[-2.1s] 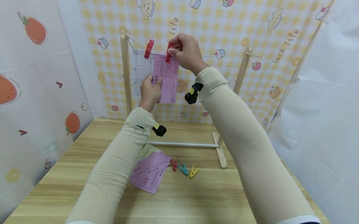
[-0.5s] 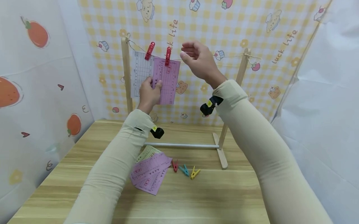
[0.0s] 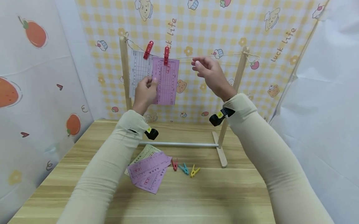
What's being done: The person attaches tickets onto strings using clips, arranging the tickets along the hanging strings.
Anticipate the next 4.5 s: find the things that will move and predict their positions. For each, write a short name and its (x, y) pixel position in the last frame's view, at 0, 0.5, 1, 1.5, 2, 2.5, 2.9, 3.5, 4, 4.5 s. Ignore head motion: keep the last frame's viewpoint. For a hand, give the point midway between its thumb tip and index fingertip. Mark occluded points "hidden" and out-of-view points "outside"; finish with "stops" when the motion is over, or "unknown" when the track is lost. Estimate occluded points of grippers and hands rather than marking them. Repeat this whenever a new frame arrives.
pink paper ticket: (149, 166) (149, 166) (149, 166) (149, 166) (149, 166) (149, 166) (149, 166) (158, 161) (160, 161) (161, 161)
left hand: (154, 79) (146, 80) (146, 94) (151, 114) (153, 130) (155, 142) (154, 154) (152, 161) stops
right hand: (192, 60) (200, 79) (204, 95) (204, 108) (203, 121) (198, 139) (196, 151) (193, 160) (192, 163) (191, 167)

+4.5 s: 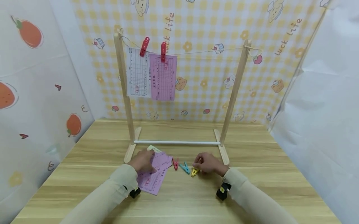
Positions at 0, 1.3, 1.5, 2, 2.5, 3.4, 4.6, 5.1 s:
pink paper ticket: (159, 162) (154, 162) (153, 161) (150, 158) (151, 155) (156, 143) (163, 133) (166, 126)
yellow clothespin: (195, 171) (196, 172) (197, 171) (198, 168) (199, 164) (197, 155) (197, 140) (196, 132)
left hand: (152, 164) (147, 160) (147, 159) (147, 154) (149, 147) (154, 138) (162, 128) (164, 121)
right hand: (192, 166) (193, 165) (194, 164) (196, 161) (197, 157) (196, 149) (197, 135) (196, 128)

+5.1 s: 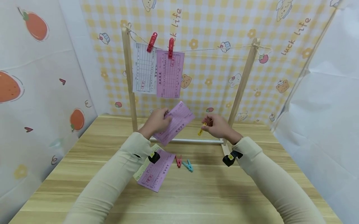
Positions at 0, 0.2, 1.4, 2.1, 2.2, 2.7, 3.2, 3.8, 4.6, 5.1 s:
pink paper ticket: (174, 123) (176, 120) (181, 102) (185, 92) (186, 91) (188, 88) (190, 83) (192, 80) stops
yellow clothespin: (201, 130) (202, 126) (203, 105) (201, 89) (201, 87) (202, 75) (201, 62) (199, 50) (196, 47) (196, 52)
left hand: (169, 118) (171, 114) (173, 98) (176, 88) (177, 87) (181, 82) (182, 78) (183, 74) stops
right hand: (201, 126) (202, 123) (204, 100) (203, 83) (203, 81) (203, 69) (207, 57) (208, 41) (204, 35) (202, 40)

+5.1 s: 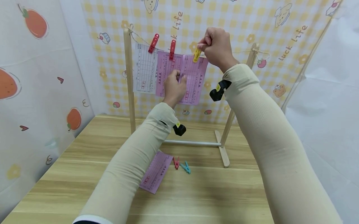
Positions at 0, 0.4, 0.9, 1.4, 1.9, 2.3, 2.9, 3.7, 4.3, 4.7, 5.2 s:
left hand: (183, 74) (182, 74) (181, 74) (181, 74) (181, 74) (181, 75) (180, 76) (172, 84) (168, 104) (165, 120) (160, 146)
right hand: (203, 43) (202, 45) (199, 47) (194, 45) (193, 42) (197, 44) (207, 52) (209, 72) (204, 97) (197, 119) (189, 142)

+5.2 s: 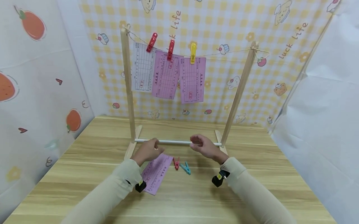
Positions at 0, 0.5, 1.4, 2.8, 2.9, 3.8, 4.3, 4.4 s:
pink paper ticket: (156, 174) (156, 174) (159, 171) (157, 165) (157, 165) (156, 165) (158, 164) (158, 163)
left hand: (160, 147) (155, 161) (157, 166) (151, 164) (151, 164) (153, 159) (156, 155) (158, 154)
right hand: (189, 142) (184, 158) (185, 164) stops

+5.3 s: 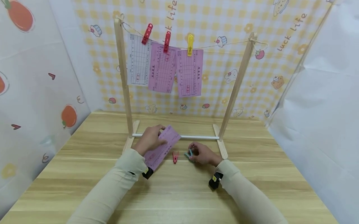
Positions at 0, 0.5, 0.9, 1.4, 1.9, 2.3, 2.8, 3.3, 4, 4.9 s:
pink paper ticket: (162, 148) (167, 141) (170, 135) (175, 129) (178, 124) (180, 119) (183, 114) (187, 108) (192, 102) (197, 95)
blue clothespin: (189, 155) (191, 153) (194, 150) (198, 145) (202, 138) (204, 132) (208, 126) (211, 122) (214, 111) (216, 98)
left hand: (164, 136) (168, 136) (171, 131) (176, 125) (179, 122) (178, 117) (181, 110) (184, 103) (187, 96) (192, 90)
right hand: (187, 155) (187, 154) (191, 153) (194, 148) (197, 143) (200, 138) (203, 130) (205, 122) (207, 109) (211, 94)

